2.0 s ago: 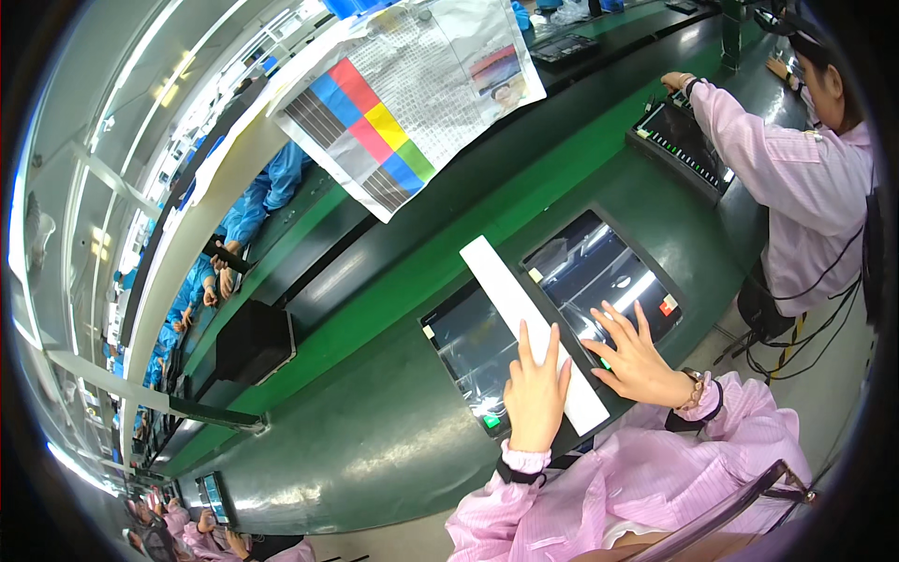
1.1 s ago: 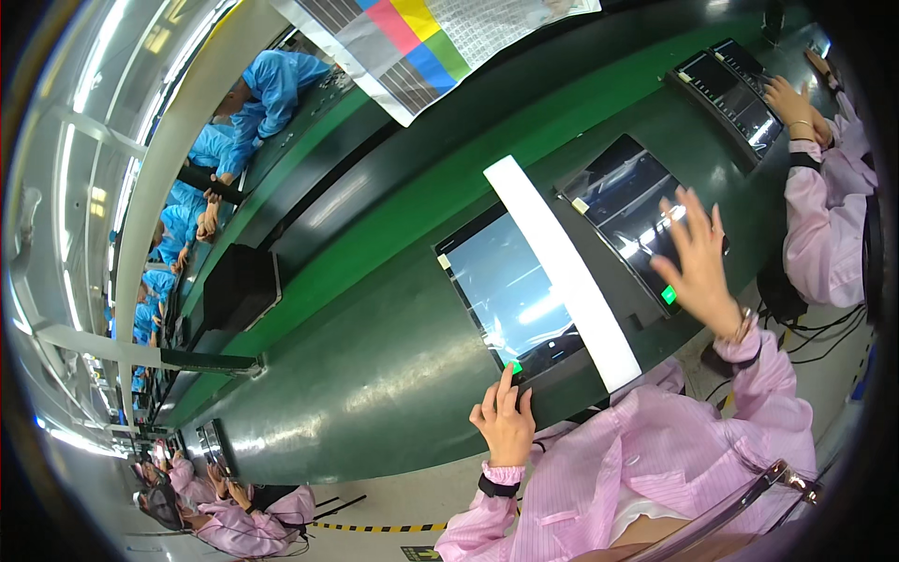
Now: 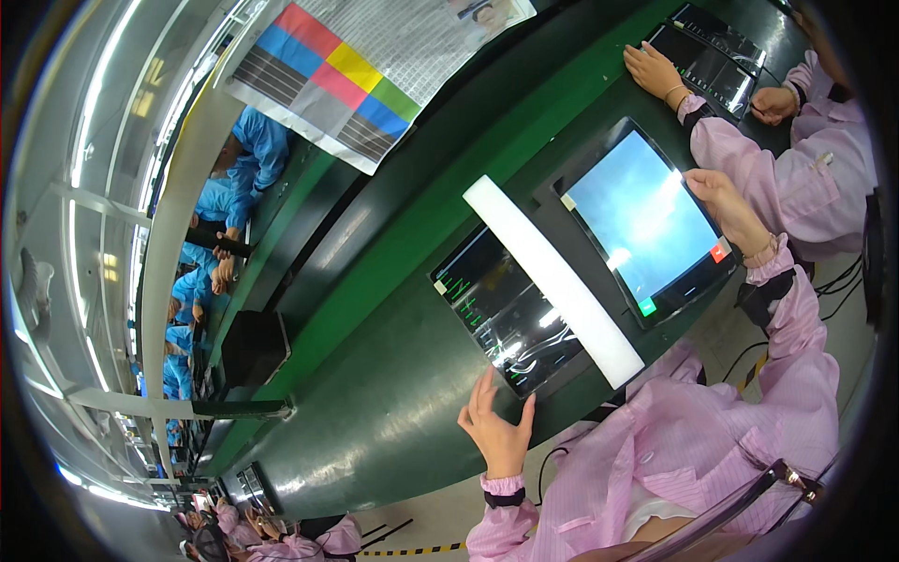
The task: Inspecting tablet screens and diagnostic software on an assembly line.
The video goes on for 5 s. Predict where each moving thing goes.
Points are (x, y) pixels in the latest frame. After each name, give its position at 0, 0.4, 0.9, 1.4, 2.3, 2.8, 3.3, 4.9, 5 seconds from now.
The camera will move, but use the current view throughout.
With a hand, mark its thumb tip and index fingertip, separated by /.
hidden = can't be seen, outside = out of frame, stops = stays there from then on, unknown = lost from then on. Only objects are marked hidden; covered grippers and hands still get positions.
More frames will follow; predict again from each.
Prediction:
black tablet: (645, 221) (571, 232) (550, 283) (528, 279) (425, 134) (423, 126) (424, 131) (423, 123) (424, 123)
left hand: (531, 401)/(496, 388) (517, 366)/(551, 310) (494, 370)/(522, 339) (480, 391)/(473, 349) (402, 302)/(397, 231) (455, 273)/(397, 224) (463, 268)/(403, 220) (465, 243)/(409, 203) (465, 243)/(410, 203)
right hand: (687, 184)/(678, 193) (668, 203)/(643, 208) (614, 183)/(589, 127) (594, 232)/(572, 229) (523, 50)/(475, 85) (511, 39)/(468, 75) (492, 47)/(458, 82) stops

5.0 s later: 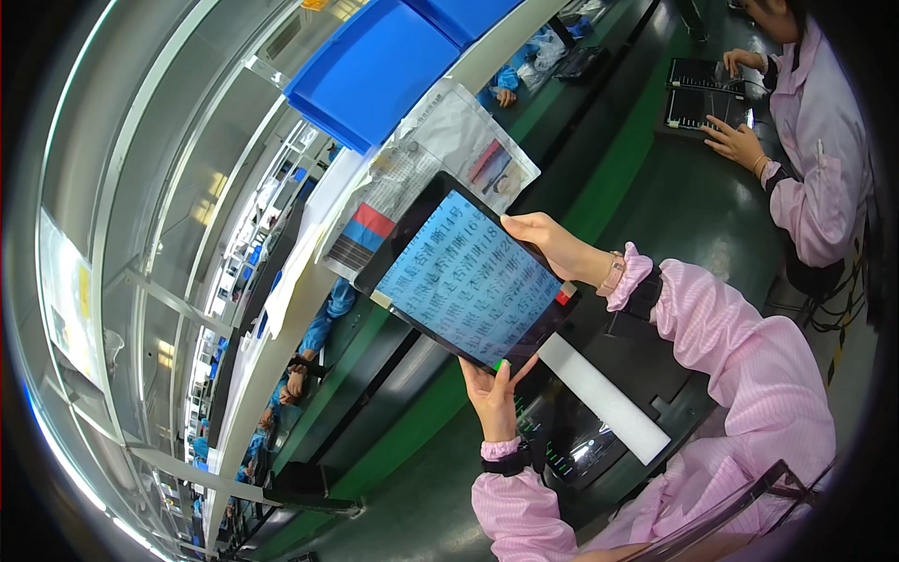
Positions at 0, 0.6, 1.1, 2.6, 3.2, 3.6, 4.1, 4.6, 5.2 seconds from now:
black tablet: (469, 278) (499, 313) (522, 344) (477, 339) (474, 337) (473, 341) (511, 357) (577, 362) (641, 312)
left hand: (508, 367)/(465, 340) (481, 367)/(470, 343) (478, 363)/(484, 347) (538, 427)/(517, 409) (534, 428)/(514, 411) (532, 430)/(515, 414) (531, 434)/(516, 416) (528, 399)/(529, 378) (503, 494)/(498, 480)
right hand: (505, 222)/(484, 247) (531, 250)/(513, 275) (577, 281)/(564, 308) (544, 260)/(519, 290) (542, 258)/(513, 284) (544, 260)/(514, 287) (584, 275)/(556, 299) (641, 298)/(613, 302) (647, 255)/(645, 273)

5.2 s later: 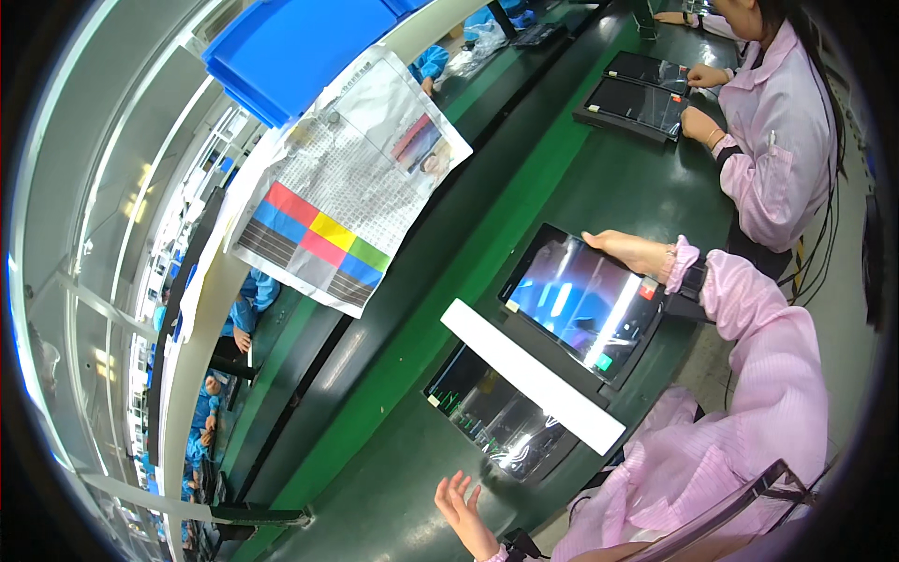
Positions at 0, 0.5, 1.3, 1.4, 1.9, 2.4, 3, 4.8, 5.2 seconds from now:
white foam strip: (534, 377) (525, 374) (582, 243) (580, 244) (583, 247) (587, 264) (591, 250) (604, 249) (604, 249)
black tablet: (583, 299) (577, 291) (577, 291) (577, 291) (577, 291) (577, 291) (577, 291) (379, 379) (339, 380)
black tray with tablets: (542, 358) (542, 358) (542, 358) (542, 358) (542, 358) (542, 358) (542, 358) (359, 413) (323, 409)
left hand: (453, 494)/(445, 479) (468, 485)/(457, 472) (633, 396)/(621, 376) (629, 394)/(617, 375) (626, 391)/(612, 370) (601, 410)/(587, 391) (469, 495)/(449, 485) (412, 484)/(373, 497) (419, 483)/(384, 492)
right hand: (586, 241)/(583, 260) (561, 428)/(539, 392) (633, 282)/(614, 261) (633, 283)/(612, 262) (631, 283)/(613, 262) (625, 294)/(608, 270) (622, 315)/(610, 291) (460, 398)/(439, 343) (396, 398)/(381, 354)

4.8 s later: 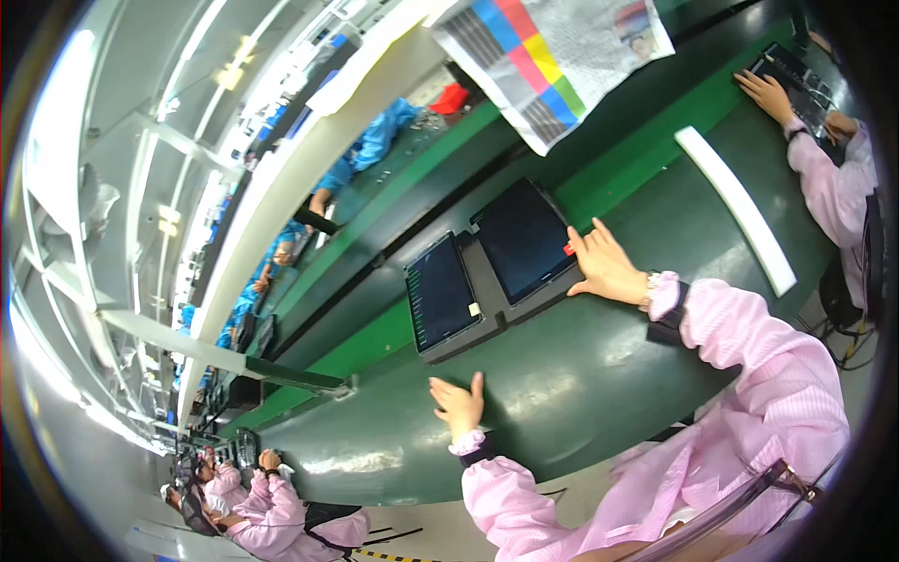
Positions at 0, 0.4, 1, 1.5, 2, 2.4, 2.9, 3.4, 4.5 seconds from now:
white foam strip: (742, 205) (742, 205) (720, 186) (648, 224) (624, 267) (610, 279) (610, 276) (619, 282) (612, 288)
black tablet: (527, 239) (459, 241) stops
black tray with tablets: (486, 273) (426, 271) stops
left hand: (485, 378)/(436, 382) (489, 379)/(446, 380) (501, 366)/(458, 363) (601, 274)/(604, 252) (597, 263)/(618, 251) (606, 262)/(622, 252) (607, 264)/(629, 258) (595, 260)/(615, 256) (589, 260)/(621, 258)
right hand: (578, 295)/(580, 229) (502, 280)/(504, 228) (702, 231)/(713, 189) (649, 210)/(635, 213) (633, 258)/(621, 256) (627, 284)/(620, 266) (791, 361)/(761, 322) (828, 415)/(815, 409) (613, 268)/(602, 265)

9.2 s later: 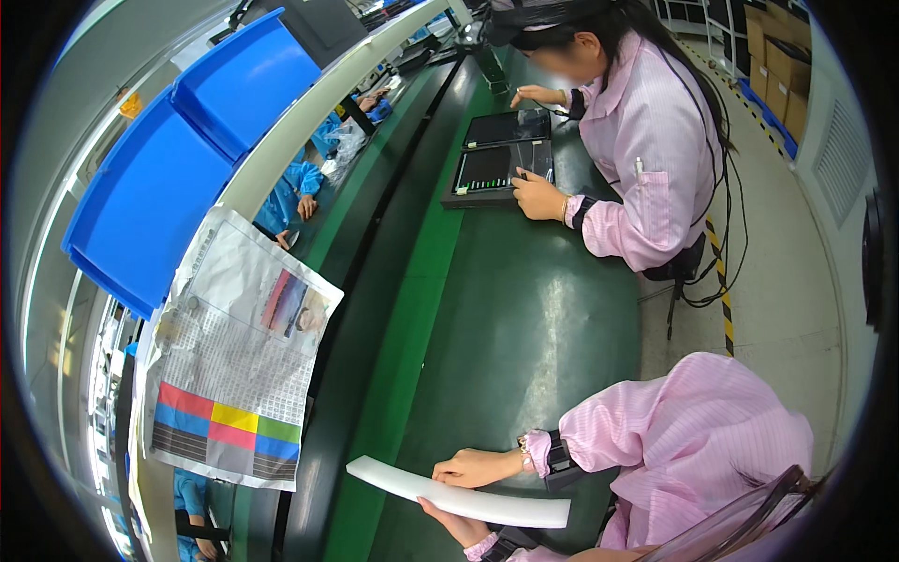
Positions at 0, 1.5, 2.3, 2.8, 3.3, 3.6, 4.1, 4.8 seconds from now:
white foam strip: (457, 499) (453, 503) (468, 503) (473, 560) outside outside outside outside
black tray with tablets: (501, 156) (501, 156) (471, 332) (481, 440) (504, 478) stops
left hand: (418, 506)/(437, 480) (422, 507)/(441, 483) (481, 509)/(434, 513) outside/(443, 561) outside outside (483, 559)/(436, 555) (485, 555)/(441, 551)
right hand: (443, 483)/(438, 484) (442, 479)/(439, 477) (468, 246)/(492, 245) (502, 349)/(516, 341) (540, 405)/(520, 374) (511, 455)/(485, 426) (516, 450)/(494, 417) (540, 440)/(516, 412)

